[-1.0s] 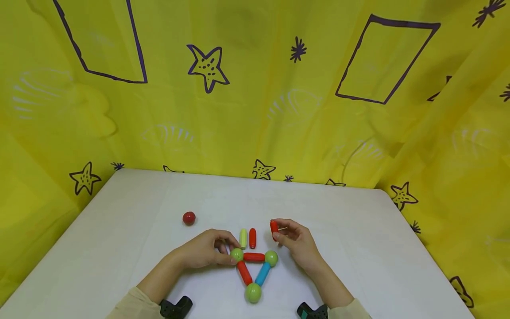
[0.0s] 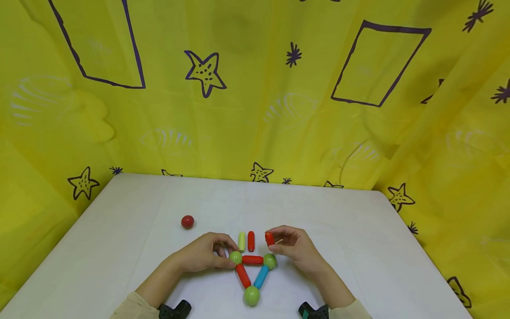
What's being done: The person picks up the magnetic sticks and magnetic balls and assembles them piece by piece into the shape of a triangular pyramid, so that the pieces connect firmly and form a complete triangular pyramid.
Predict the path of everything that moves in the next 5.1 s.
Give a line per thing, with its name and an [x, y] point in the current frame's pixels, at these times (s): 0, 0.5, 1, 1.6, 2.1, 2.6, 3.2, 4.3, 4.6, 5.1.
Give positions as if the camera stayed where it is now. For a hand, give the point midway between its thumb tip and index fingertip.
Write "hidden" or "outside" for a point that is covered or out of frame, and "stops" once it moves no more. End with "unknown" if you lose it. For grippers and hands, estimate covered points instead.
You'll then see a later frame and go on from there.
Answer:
red magnetic stick: [269, 239] [268, 255] [267, 257] [267, 256] [267, 255] [267, 255] [268, 254] [269, 254] [267, 253] [265, 257]
pale yellow magnetic stick: [241, 241] [241, 241] [241, 241] [241, 241] [231, 235] [233, 233] [234, 234] [241, 250] [242, 253] [243, 255]
left hand: [239, 261] [239, 261] [240, 261] [242, 240] [239, 242] [237, 230] [238, 228] [248, 253] [249, 257] [250, 259]
right hand: [271, 242] [270, 258] stops

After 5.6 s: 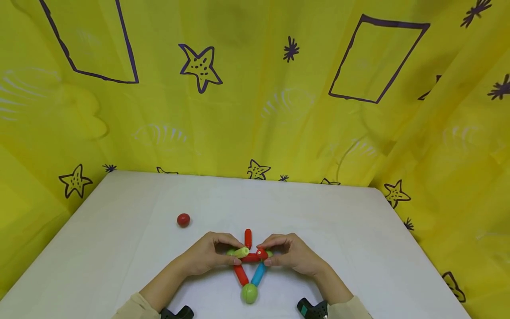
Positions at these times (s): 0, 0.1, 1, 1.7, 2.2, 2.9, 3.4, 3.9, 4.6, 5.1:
red magnetic stick: [262, 254] [262, 255] [262, 256] [262, 256] [262, 256] [262, 256] [262, 256] [262, 256] [263, 252] [265, 243]
red magnetic stick: [248, 238] [248, 238] [261, 232] [277, 228] [270, 239] [254, 272] [252, 277] [258, 268] stops
triangle of magnetic sticks and green balls: [249, 269] [249, 269] [249, 269] [249, 269] [249, 269] [249, 269] [249, 269] [249, 269] [252, 267] [254, 257]
left hand: [247, 258] [247, 259] [246, 260] [246, 260] [245, 260] [247, 260] [247, 261] [246, 261] [245, 249] [234, 229]
right hand: [265, 254] [265, 246] [265, 236] [278, 222] [271, 238] [253, 275] [250, 278] [262, 259] [268, 258] [271, 248]

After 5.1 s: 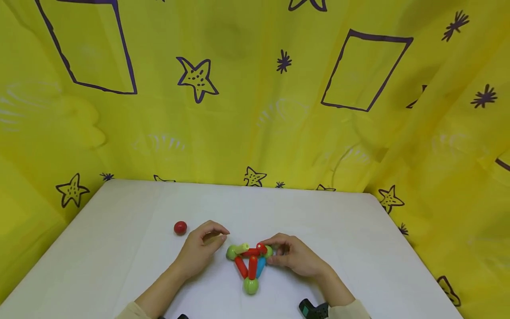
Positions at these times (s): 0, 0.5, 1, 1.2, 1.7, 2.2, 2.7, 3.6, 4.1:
red magnetic ball: [180, 228] [180, 228] [182, 227] [184, 227] [199, 226] [228, 233] [246, 243] [251, 248] [250, 249]
left hand: [230, 236] [200, 221] [189, 228] [190, 228] [206, 226] [235, 235] [255, 246] [259, 253] [259, 256]

